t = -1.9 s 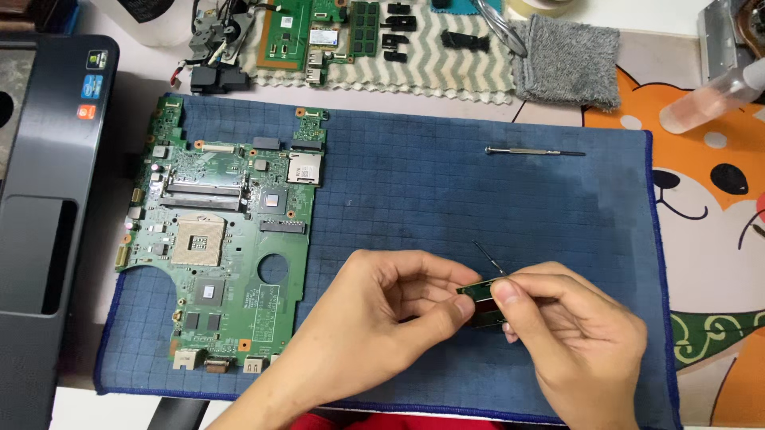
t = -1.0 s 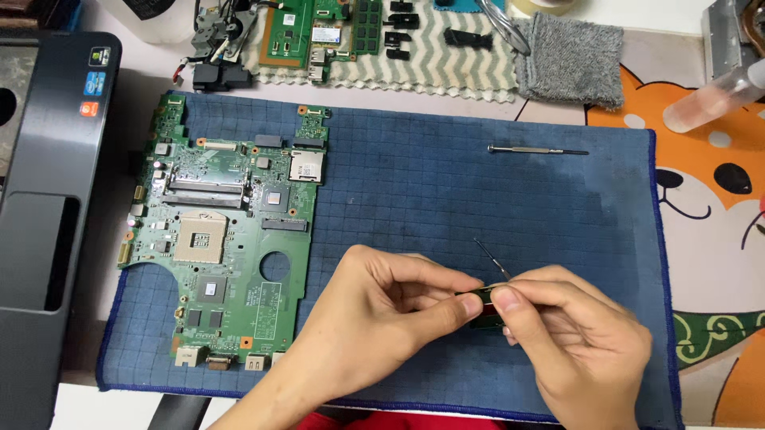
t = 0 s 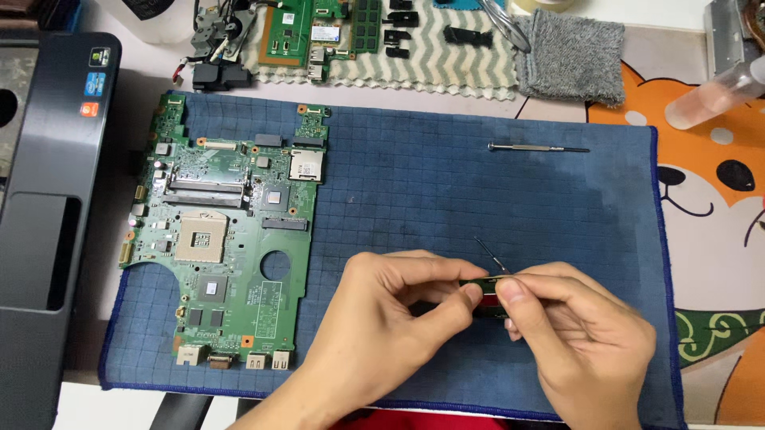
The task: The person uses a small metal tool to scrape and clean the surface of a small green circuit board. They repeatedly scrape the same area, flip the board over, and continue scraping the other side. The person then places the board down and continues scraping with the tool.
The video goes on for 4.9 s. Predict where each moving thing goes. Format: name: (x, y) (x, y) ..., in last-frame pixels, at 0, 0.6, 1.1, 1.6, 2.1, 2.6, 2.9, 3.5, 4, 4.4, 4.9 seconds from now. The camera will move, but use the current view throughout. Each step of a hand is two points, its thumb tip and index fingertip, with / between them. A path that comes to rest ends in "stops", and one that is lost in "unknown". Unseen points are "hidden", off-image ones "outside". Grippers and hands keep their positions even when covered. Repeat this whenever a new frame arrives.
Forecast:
left hand: (480, 293)/(494, 287) (472, 297)/(488, 281) (484, 309)/(484, 290) (479, 299)/(488, 288) (495, 328)/(489, 281) (479, 309)/(481, 293) (482, 311)/(482, 292) (469, 307)/(480, 294) (481, 300)/(483, 290) (467, 291)/(479, 287) (476, 287)/(482, 286)
right hand: (507, 285)/(500, 295) (510, 283)/(503, 293) (506, 286)/(505, 302) (509, 286)/(503, 296) (517, 285)/(512, 297) (499, 303)/(502, 308) (498, 303)/(486, 307) (491, 297)/(485, 299) (497, 297)/(489, 301) (490, 296)/(483, 298) (496, 296)/(490, 301)

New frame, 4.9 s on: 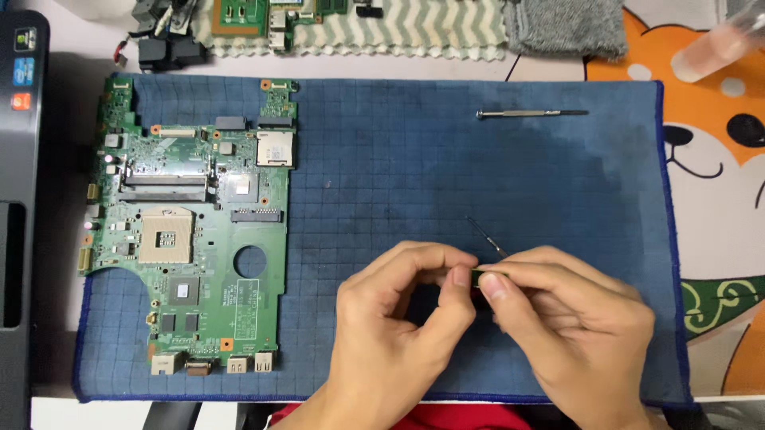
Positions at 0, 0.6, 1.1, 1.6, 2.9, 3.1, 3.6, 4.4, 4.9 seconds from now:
small green CPU board: (476, 283) (477, 287) (477, 289) (479, 290) (496, 278) (491, 285) (494, 285) (494, 288) (490, 292)
left hand: (467, 272)/(475, 271) (450, 264)/(472, 252) (465, 269)/(475, 270) (460, 269)/(480, 266) (485, 287)/(484, 260) (481, 286)/(483, 261) (477, 288)/(481, 262) (486, 298)/(483, 271) (467, 285)/(480, 272)
right hand: (490, 278)/(484, 284) (500, 274)/(491, 281) (496, 278)/(487, 279) (499, 274)/(489, 286) (510, 268)/(502, 276) (506, 268)/(498, 275) (511, 270)/(503, 275) (507, 272)/(503, 285) (508, 271)/(505, 281)

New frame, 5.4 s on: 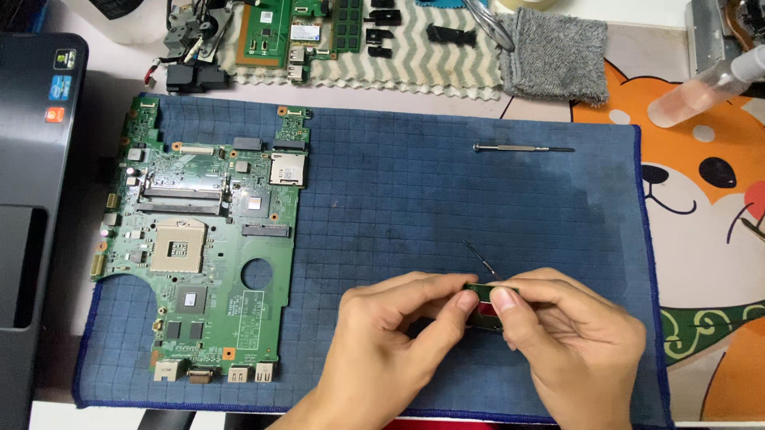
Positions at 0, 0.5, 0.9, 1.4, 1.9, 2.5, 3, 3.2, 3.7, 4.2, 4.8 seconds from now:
left hand: (472, 303)/(479, 286) (480, 307)/(478, 287) (466, 295)/(479, 288) (456, 281)/(475, 277) (457, 282)/(475, 285) (465, 298)/(473, 282) (453, 280)/(475, 303) (471, 304)/(476, 285) (458, 293)/(475, 287) (461, 295)/(473, 285) (467, 301)/(475, 288)
right hand: (500, 292)/(493, 299) (498, 295)/(493, 301) (499, 292)/(490, 297) (508, 289)/(502, 306) (504, 298)/(501, 317) (497, 294)/(493, 315) (503, 294)/(499, 318) stops

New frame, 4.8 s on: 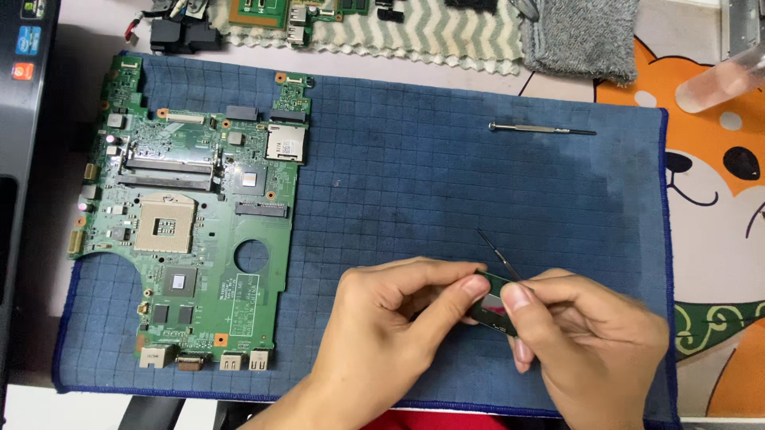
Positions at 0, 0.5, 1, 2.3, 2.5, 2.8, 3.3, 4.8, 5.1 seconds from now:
small green CPU board: (495, 303) (503, 299) (497, 304) (489, 299) (491, 292) (468, 286) (440, 272) (435, 263) (435, 263)
small flat-tip metal screwdriver: (502, 259) (502, 259) (502, 259) (502, 259) (502, 259) (502, 259) (512, 260) (456, 282) (458, 285)
left hand: (480, 291)/(487, 277) (497, 312)/(491, 281) (471, 283)/(486, 272) (476, 275)/(484, 268) (478, 307)/(474, 243) (474, 298)/(470, 267) (450, 293)/(436, 283) (430, 276)/(449, 276) (428, 277)/(448, 276)
right hand: (514, 286)/(508, 310) (515, 288)/(515, 318) (513, 288)/(511, 311) (499, 285)/(498, 300) (505, 294)/(493, 301) (517, 293)/(490, 275) (517, 266)/(517, 269) (481, 293)/(466, 283) (484, 294)/(467, 287)

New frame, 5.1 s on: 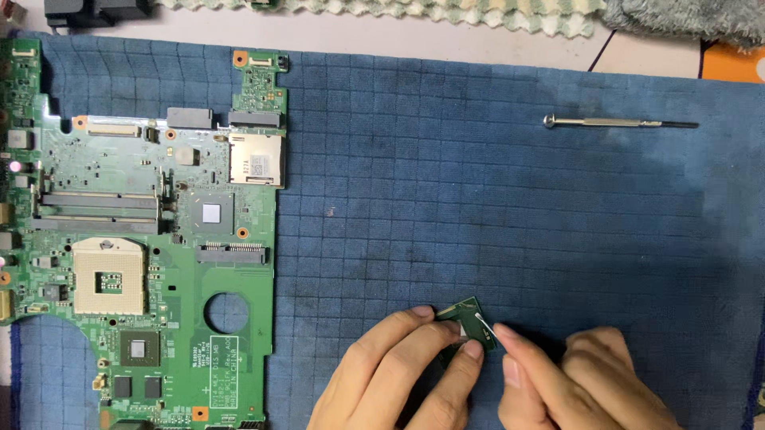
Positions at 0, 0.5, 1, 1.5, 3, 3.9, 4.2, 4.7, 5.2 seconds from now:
left hand: (457, 353)/(484, 344) (456, 357)/(482, 347) (460, 369)/(482, 345) (459, 361)/(483, 343) (459, 355)/(485, 343) (456, 357)/(484, 343) (458, 369)/(483, 344) stops
right hand: (523, 341)/(500, 329) (518, 342)/(502, 327) (515, 334)/(497, 325) (520, 337)/(502, 322) (510, 336)/(497, 319) (505, 334)/(494, 321) (504, 340)/(497, 322) (501, 340)/(491, 321) (507, 336)/(496, 324)

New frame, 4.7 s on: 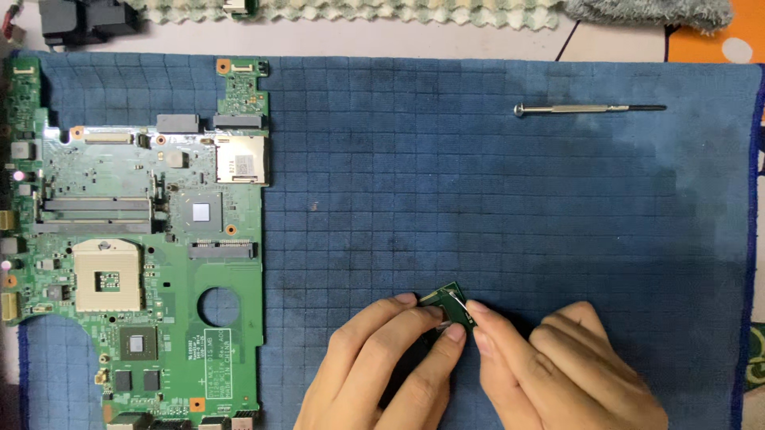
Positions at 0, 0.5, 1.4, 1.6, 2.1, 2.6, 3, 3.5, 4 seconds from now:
left hand: (440, 351)/(463, 326) (441, 349)/(461, 325) (455, 333)/(448, 338) (454, 330)/(450, 335) (455, 328)/(451, 331) stops
right hand: (483, 323)/(472, 305) (489, 319)/(476, 307) (495, 323)/(480, 313) stops

